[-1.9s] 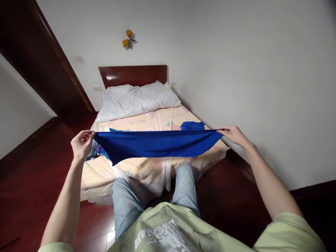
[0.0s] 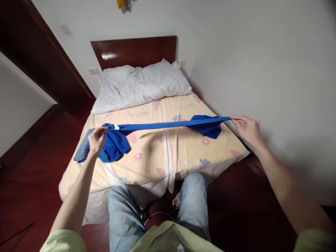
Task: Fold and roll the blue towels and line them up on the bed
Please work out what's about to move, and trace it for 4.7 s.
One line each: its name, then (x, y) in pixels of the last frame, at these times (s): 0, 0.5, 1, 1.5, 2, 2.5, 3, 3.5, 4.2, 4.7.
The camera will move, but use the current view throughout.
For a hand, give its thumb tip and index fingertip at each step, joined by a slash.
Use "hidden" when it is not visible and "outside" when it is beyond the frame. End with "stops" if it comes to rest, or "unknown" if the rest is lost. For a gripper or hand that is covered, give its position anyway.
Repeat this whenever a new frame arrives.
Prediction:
blue towel with white tag: (167, 125) (166, 151) (171, 154) (171, 156) (168, 159) (170, 156) (169, 157) (167, 157) (167, 154) (167, 152)
left hand: (109, 132)/(109, 130) (125, 169)/(127, 168) (131, 177)/(134, 178) (139, 150)/(137, 146) (131, 152)/(127, 148) (141, 149)/(138, 143) (135, 143)/(136, 142) (133, 139)/(133, 139) (148, 142)/(145, 137) (157, 147)/(156, 140)
right hand: (232, 122)/(230, 120) (210, 159)/(208, 159) (218, 162)/(216, 162) (200, 150)/(198, 147) (199, 145)/(198, 142) (195, 141)/(196, 137) (197, 134)/(198, 132) unknown

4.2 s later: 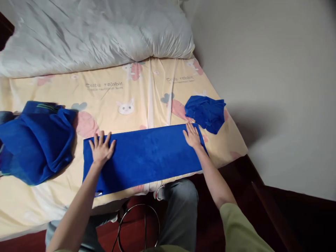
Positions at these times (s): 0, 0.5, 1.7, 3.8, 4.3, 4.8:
left hand: (115, 142)/(111, 132) (131, 152)/(128, 140) (97, 187)/(90, 175) (151, 133)/(147, 130) (150, 127)/(146, 128) (148, 127)/(146, 128)
right hand: (183, 131)/(185, 123) (162, 144)/(162, 133) (198, 157)/(200, 148) unknown

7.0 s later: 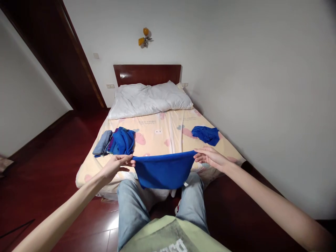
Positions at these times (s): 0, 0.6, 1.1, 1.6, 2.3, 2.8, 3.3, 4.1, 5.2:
blue towel with white tag: (164, 170) (161, 134) (159, 151) (159, 153) (159, 155) (159, 158) (159, 158) (159, 157) (160, 152)
left hand: (134, 154)/(134, 162) (139, 121)/(140, 125) (145, 165)/(144, 168) (144, 167)/(144, 170) (147, 151)/(144, 156) (147, 139)/(146, 142) (145, 137)/(145, 139) (149, 137)/(147, 138) (159, 154)/(159, 147)
right hand: (194, 150)/(195, 153) (183, 120)/(183, 123) (174, 159)/(177, 163) (176, 164)/(177, 167) (171, 152)/(175, 155) (168, 139)/(169, 142) (170, 138)/(170, 141) (168, 137)/(170, 141) (162, 150)/(161, 145)

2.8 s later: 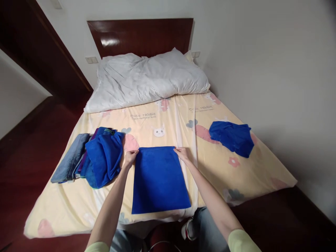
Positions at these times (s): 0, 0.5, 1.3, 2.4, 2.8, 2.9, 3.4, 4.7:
blue towel with white tag: (160, 178) (160, 176) (160, 176) (161, 170) (161, 170) (161, 170) (161, 170) (161, 179)
left hand: (140, 150)/(139, 153) (138, 146)/(137, 147) (143, 147)/(140, 147) (160, 178)/(160, 165) (152, 192)/(150, 178) (151, 192)/(149, 178) (145, 211)/(147, 196) (134, 210)/(140, 206)
right hand: (173, 148)/(175, 152) (176, 146)/(176, 149) (173, 145)/(177, 150) (164, 171)/(163, 160) (177, 187)/(177, 173) (178, 187)/(177, 173) (179, 203)/(176, 189) (192, 203)/(186, 199)

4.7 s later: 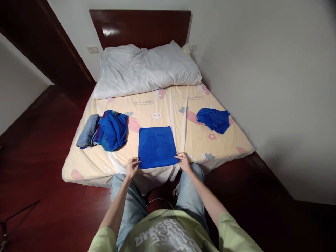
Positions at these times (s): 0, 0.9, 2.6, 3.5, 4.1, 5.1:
left hand: (138, 163)/(142, 162) (138, 160)/(141, 158) (143, 160)/(140, 153) (142, 160)/(145, 152) (137, 169)/(143, 160) (138, 158)/(138, 163)
right hand: (177, 160)/(174, 157) (176, 157)/(175, 156) (174, 152)/(175, 147) (175, 156)/(168, 149) (179, 163)/(172, 156) (177, 154)/(177, 158)

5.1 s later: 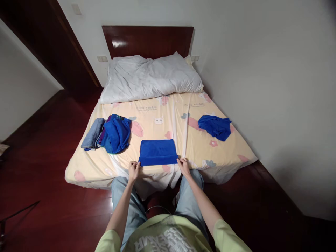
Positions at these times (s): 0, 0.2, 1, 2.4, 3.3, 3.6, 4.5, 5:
blue towel with white tag: (158, 152) (158, 152) (158, 152) (158, 157) (158, 153) (158, 153) (157, 152) (159, 160)
left hand: (140, 162)/(139, 167) (140, 161)/(139, 167) (140, 162)/(138, 159) (137, 171)/(144, 164) (140, 156)/(140, 154) (140, 155)/(140, 154) (143, 159)/(148, 151) (139, 170)/(146, 162)
right hand: (178, 159)/(178, 163) (178, 159)/(178, 163) (178, 159)/(179, 157) (178, 167)/(171, 163) (175, 154)/(175, 154) (174, 153)/(175, 153) (173, 160)/(167, 151) (177, 169)/(170, 161)

